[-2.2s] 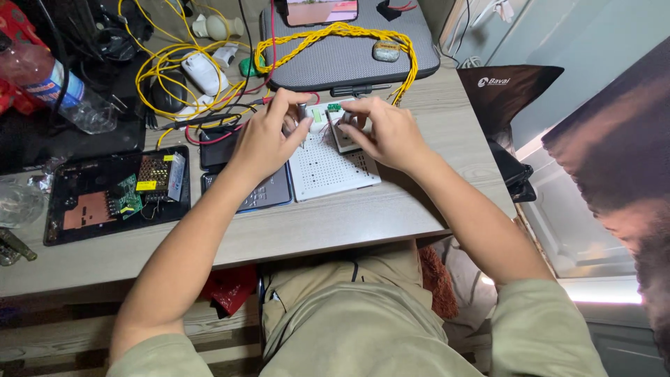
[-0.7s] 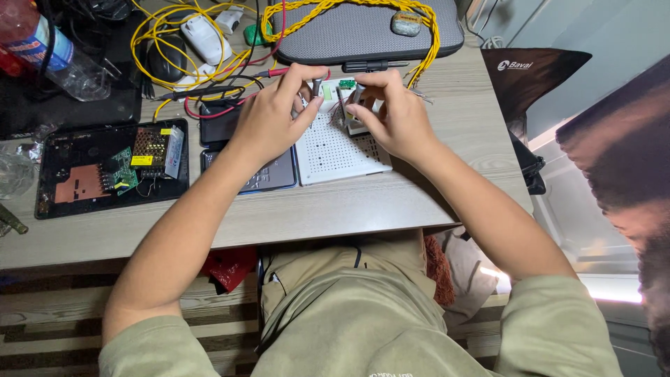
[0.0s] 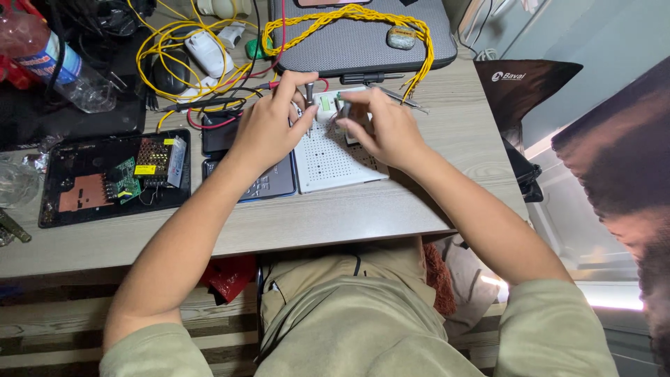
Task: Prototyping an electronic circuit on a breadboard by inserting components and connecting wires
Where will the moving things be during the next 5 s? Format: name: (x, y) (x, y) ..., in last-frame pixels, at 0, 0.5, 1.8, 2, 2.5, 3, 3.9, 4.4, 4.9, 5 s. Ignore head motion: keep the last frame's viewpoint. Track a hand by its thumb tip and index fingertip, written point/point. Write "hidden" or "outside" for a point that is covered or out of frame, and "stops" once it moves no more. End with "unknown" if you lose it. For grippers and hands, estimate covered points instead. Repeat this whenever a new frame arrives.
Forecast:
gray precision screwdriver: (343, 114) (349, 107) (351, 110) (351, 107) (345, 109) (346, 108) (341, 114) (334, 104) (322, 125) (319, 125)
right hand: (342, 124)/(347, 96) (348, 113)/(353, 87) (354, 108)/(348, 94) (350, 112)/(348, 100) (346, 117)/(353, 85) (347, 116)/(353, 86) (344, 116)/(345, 104) (331, 110)/(332, 89) (327, 132)/(316, 111) (325, 131)/(312, 107)

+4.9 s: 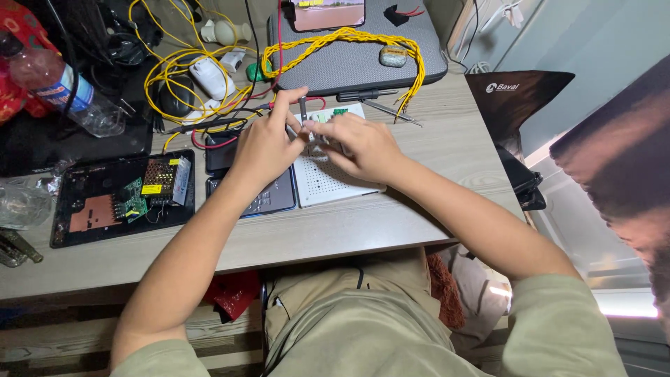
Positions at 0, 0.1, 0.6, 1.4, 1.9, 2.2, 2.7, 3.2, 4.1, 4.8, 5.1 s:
gray precision screwdriver: (318, 141) (315, 141) (327, 128) (326, 128) (328, 122) (330, 121) (330, 122) (321, 137) (321, 136) (324, 130) (327, 129)
left hand: (303, 134)/(305, 96) (304, 134)/(305, 95) (302, 124)/(295, 95) (302, 120)/(294, 87) (307, 131)/(299, 101) (307, 129)/(299, 99) (310, 133)/(301, 105) (312, 131)/(312, 111) (297, 112)/(293, 97) (313, 137)/(310, 99) (313, 136)/(309, 100)
right hand: (323, 148)/(312, 128) (322, 147)/(308, 125) (327, 137)/(321, 111) (327, 141)/(320, 104) (327, 139)/(328, 95) (329, 137)/(329, 95) (328, 138)/(328, 97) (327, 147)/(313, 117) (328, 142)/(315, 118) (330, 136)/(317, 109) (332, 133)/(322, 107)

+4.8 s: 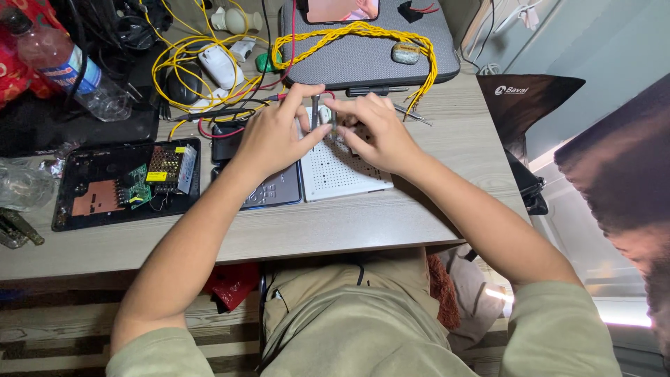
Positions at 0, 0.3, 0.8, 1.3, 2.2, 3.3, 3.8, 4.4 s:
left hand: (322, 130)/(321, 92) (322, 129)/(320, 92) (322, 130)/(321, 91) (321, 128)/(319, 93) (321, 119)/(316, 92) (321, 116)/(315, 90) (327, 123)/(318, 97) (317, 128)/(313, 103)
right hand: (339, 130)/(328, 102) (342, 127)/(333, 100) (339, 129)/(330, 106) (339, 131)/(326, 110) (339, 130)/(329, 104) (342, 132)/(334, 104) (341, 131)/(334, 102) (337, 142)/(332, 116)

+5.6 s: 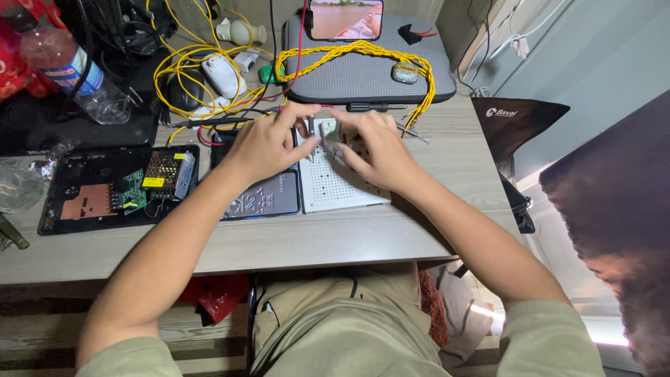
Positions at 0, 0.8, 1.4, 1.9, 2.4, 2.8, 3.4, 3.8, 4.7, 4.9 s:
gray precision screwdriver: (337, 138) (335, 141) (345, 133) (339, 145) (337, 142) (338, 146) (344, 131) (339, 139) (350, 126) (350, 126)
right hand: (341, 147)/(333, 119) (340, 151)/(331, 119) (349, 141)/(346, 113) (342, 153)/(334, 128) (341, 150)/(336, 128) (341, 152)/(337, 131) (348, 137)/(346, 113) (341, 146)/(339, 121) (349, 134)/(350, 102) (349, 134)/(350, 102)

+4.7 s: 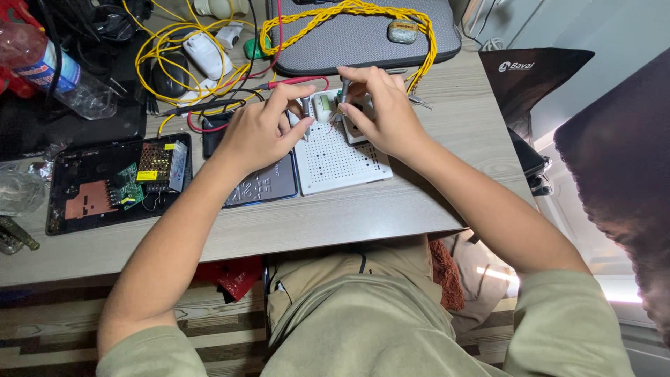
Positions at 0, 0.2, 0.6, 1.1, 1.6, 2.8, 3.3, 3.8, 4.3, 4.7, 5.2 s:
dark gray precision screwdriver: (306, 115) (305, 115) (300, 108) (297, 107) (299, 109) (296, 105) (292, 102) (298, 105) (303, 109) (300, 106) (307, 112)
gray precision screwdriver: (342, 98) (343, 98) (342, 97) (342, 98) (339, 101) (334, 114) (329, 120) (342, 98) (339, 101) (330, 116) (332, 113)
left hand: (307, 122)/(307, 90) (307, 123)/(307, 90) (302, 113)/(297, 79) (299, 111)/(295, 77) (300, 115)/(298, 83) (297, 111)/(295, 77) (291, 109)/(287, 73) (296, 116)/(297, 77) (299, 121)/(303, 83) (299, 120)/(300, 78) (306, 124)/(312, 87)
right hand: (343, 107)/(340, 71) (343, 107)/(340, 72) (342, 108)/(340, 73) (342, 108)/(339, 73) (339, 110)/(336, 75) (336, 122)/(329, 97) (331, 125)/(323, 109) (343, 102)/(341, 71) (338, 108)/(340, 78) (332, 122)/(329, 100) (333, 122)/(328, 96)

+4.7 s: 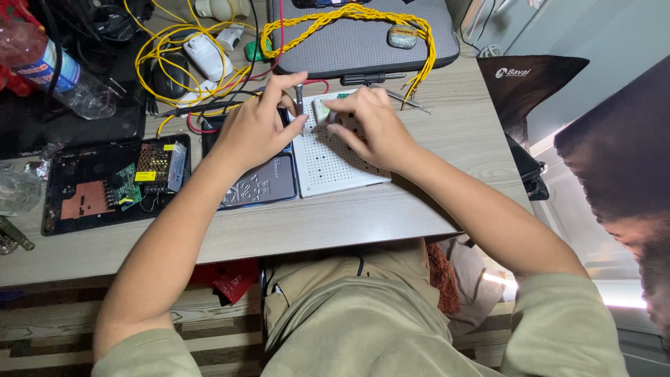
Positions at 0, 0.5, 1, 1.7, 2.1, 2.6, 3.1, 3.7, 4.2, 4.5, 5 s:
gray precision screwdriver: (331, 119) (332, 117) (338, 108) (324, 125) (334, 115) (339, 109) stops
left hand: (300, 123)/(301, 82) (307, 127)/(313, 91) (302, 125)/(308, 89) (301, 130)/(305, 85) (299, 126)/(299, 82) (304, 126)/(305, 77) (305, 125)/(304, 77) (299, 126)/(300, 82) (303, 124)/(303, 76) (304, 125)/(304, 78) (303, 124)/(306, 91)
right hand: (333, 125)/(330, 103) (333, 125)/(328, 100) (340, 114)/(339, 90) (330, 133)/(324, 117) (333, 122)/(332, 100) (336, 118)/(336, 87) (336, 119)/(335, 89) (341, 108)/(341, 80) (339, 113)/(340, 84) stops

